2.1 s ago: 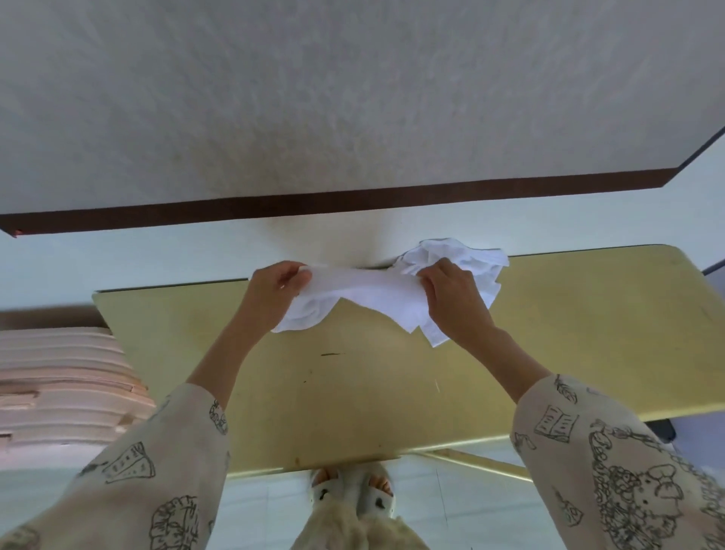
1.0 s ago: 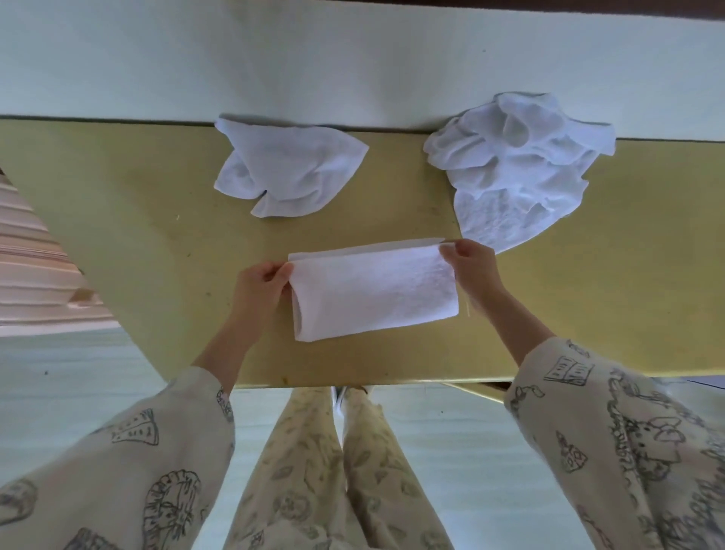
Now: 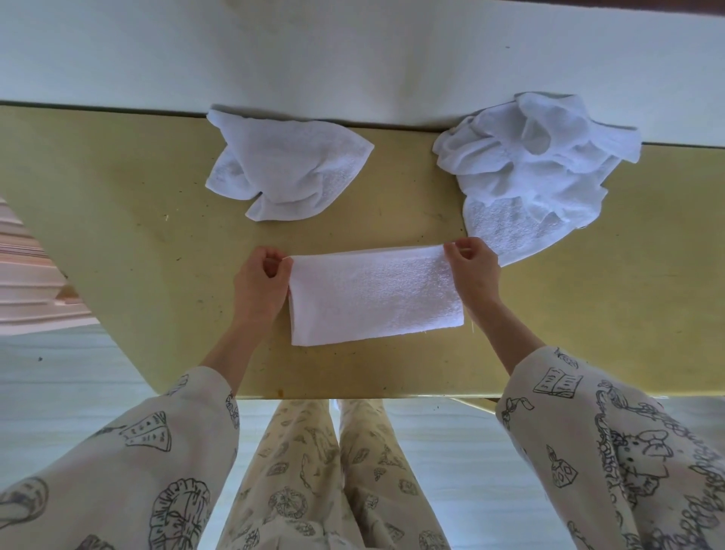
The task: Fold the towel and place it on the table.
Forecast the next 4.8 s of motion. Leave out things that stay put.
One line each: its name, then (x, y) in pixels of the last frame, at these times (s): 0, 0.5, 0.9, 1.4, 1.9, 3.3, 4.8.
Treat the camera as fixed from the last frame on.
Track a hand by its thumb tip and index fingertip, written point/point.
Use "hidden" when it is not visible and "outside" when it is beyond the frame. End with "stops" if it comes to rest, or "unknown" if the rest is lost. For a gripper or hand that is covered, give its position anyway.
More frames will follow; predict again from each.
small white towel: (376, 295) (374, 295) (376, 297) (376, 295) (378, 293) (370, 294) (400, 286)
left hand: (287, 257)/(285, 258) (303, 255)/(302, 248) (367, 254)/(361, 249) (357, 242)/(356, 244) (350, 290)/(363, 264) (307, 286)/(287, 288) (435, 276)/(428, 273)
right hand: (449, 241)/(448, 245) (434, 246)/(432, 238) (398, 250)/(397, 245) (403, 238)/(401, 239) (407, 253)/(402, 240) (385, 294)/(399, 255) (452, 298)/(438, 288)

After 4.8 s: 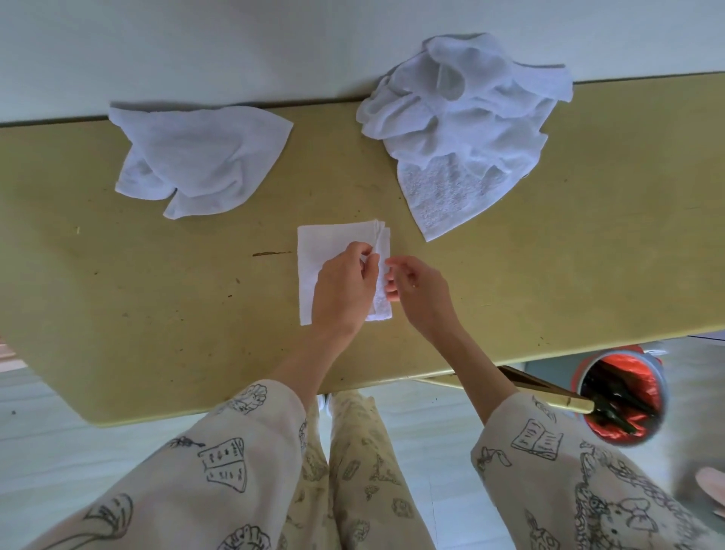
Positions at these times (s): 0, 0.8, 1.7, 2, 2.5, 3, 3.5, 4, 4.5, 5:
small white towel: (340, 266) (349, 273) (348, 272) (348, 272) (337, 294) (323, 346) outside outside hidden hidden
left hand: (372, 248)/(368, 248) (333, 275)/(337, 248) (345, 288)/(340, 246) (344, 287)/(339, 245) (337, 313)/(327, 273) (300, 354)/(299, 318) outside outside outside unknown
right hand: (398, 271)/(384, 264) (386, 272)/(385, 275) (359, 264)/(374, 229) (367, 261)/(378, 227) (356, 286)/(377, 287) (340, 327)/(348, 332) outside outside unknown

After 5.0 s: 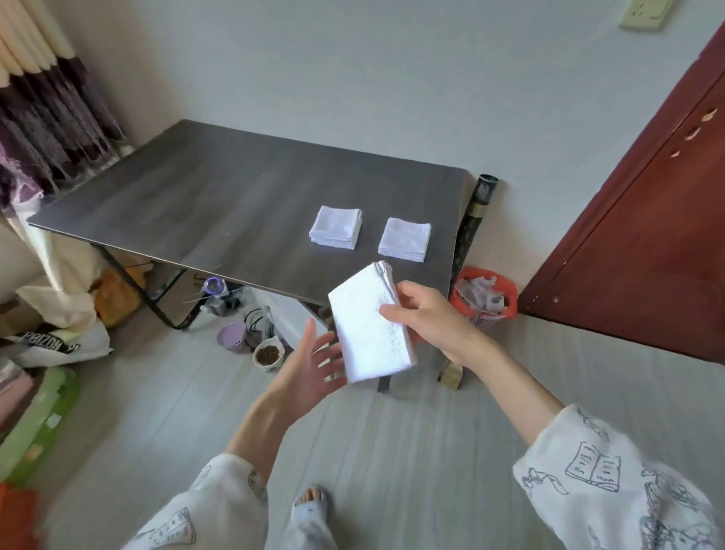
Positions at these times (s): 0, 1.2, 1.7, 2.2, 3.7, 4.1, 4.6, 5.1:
small white towel: (368, 323) (405, 226) (404, 234) (412, 221) hidden hidden hidden hidden
left hand: (317, 319)/(346, 336) (389, 218)/(390, 223) (386, 228)/(385, 232) (411, 204)/(410, 202) unknown
right hand: (383, 308)/(379, 304) (427, 226)/(425, 231) (425, 235)/(425, 240) (453, 232)/(452, 238) unknown

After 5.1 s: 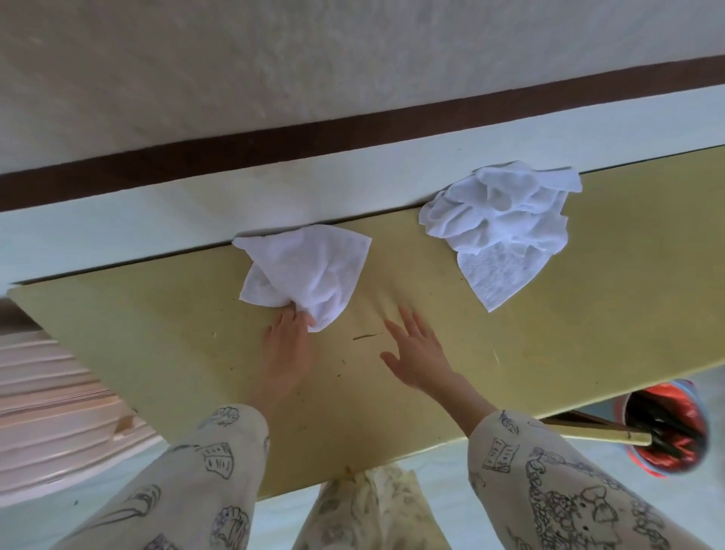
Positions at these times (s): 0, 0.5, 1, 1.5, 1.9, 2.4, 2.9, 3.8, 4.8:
small white towel: (306, 272) (287, 296) (346, 310) (372, 307) (383, 371) (380, 351) stops
left hand: (300, 334)/(310, 320) (313, 313)/(326, 309) (261, 234)/(268, 224) (290, 362)/(300, 354) (317, 400)/(316, 405) (304, 336)/(307, 333) (304, 327)/(303, 327) (324, 339)/(328, 324) (363, 304)/(364, 308)
right hand: (382, 350)/(385, 313) (338, 328)/(341, 304) (464, 257)/(456, 264) (470, 324)/(459, 316) (456, 366)/(450, 362) (440, 306)/(448, 321) (436, 290)/(436, 297) (424, 311)/(419, 303) (396, 302)/(396, 305)

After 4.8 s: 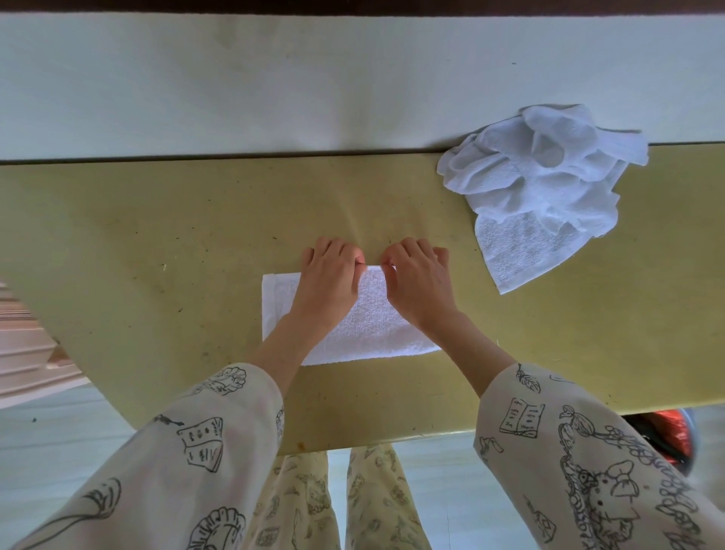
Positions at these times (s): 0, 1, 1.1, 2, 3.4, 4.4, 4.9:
small white towel: (365, 316) (354, 312) (354, 312) (357, 312) (408, 307) stops
left hand: (352, 260)/(352, 266) (301, 304)/(289, 270) (280, 304)/(257, 270) (262, 296)/(259, 303) (380, 307)/(386, 289) (403, 328)/(396, 289) (403, 316)/(394, 275)
right hand: (392, 265)/(391, 268) (377, 309)/(388, 268) (377, 308)/(387, 267) (377, 309)/(388, 266) (438, 297)/(436, 296) (454, 294)/(458, 293) (431, 309)/(439, 275)

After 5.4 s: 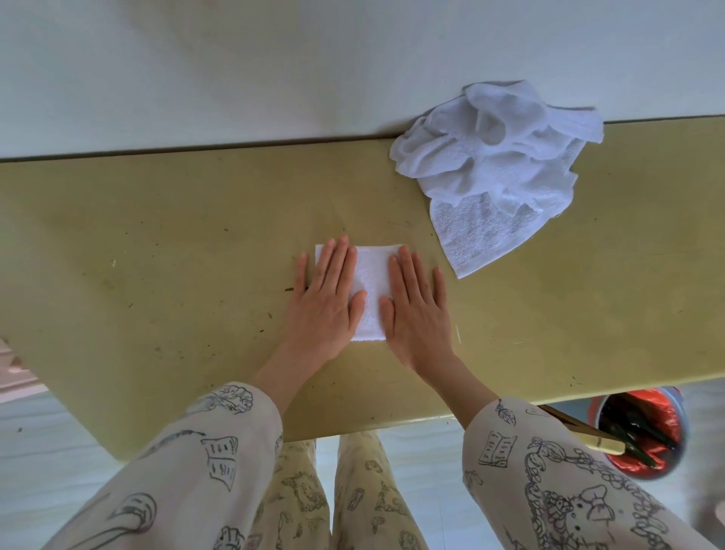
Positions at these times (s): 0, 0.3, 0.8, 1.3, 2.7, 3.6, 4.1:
small white towel: (368, 291) (368, 291) (359, 319) outside hidden hidden hidden
left hand: (359, 288)/(344, 249) (358, 289)/(343, 251) (340, 316)/(331, 290) outside unknown
right hand: (386, 295)/(398, 258) (394, 271)/(408, 273) (375, 301)/(384, 298) outside unknown

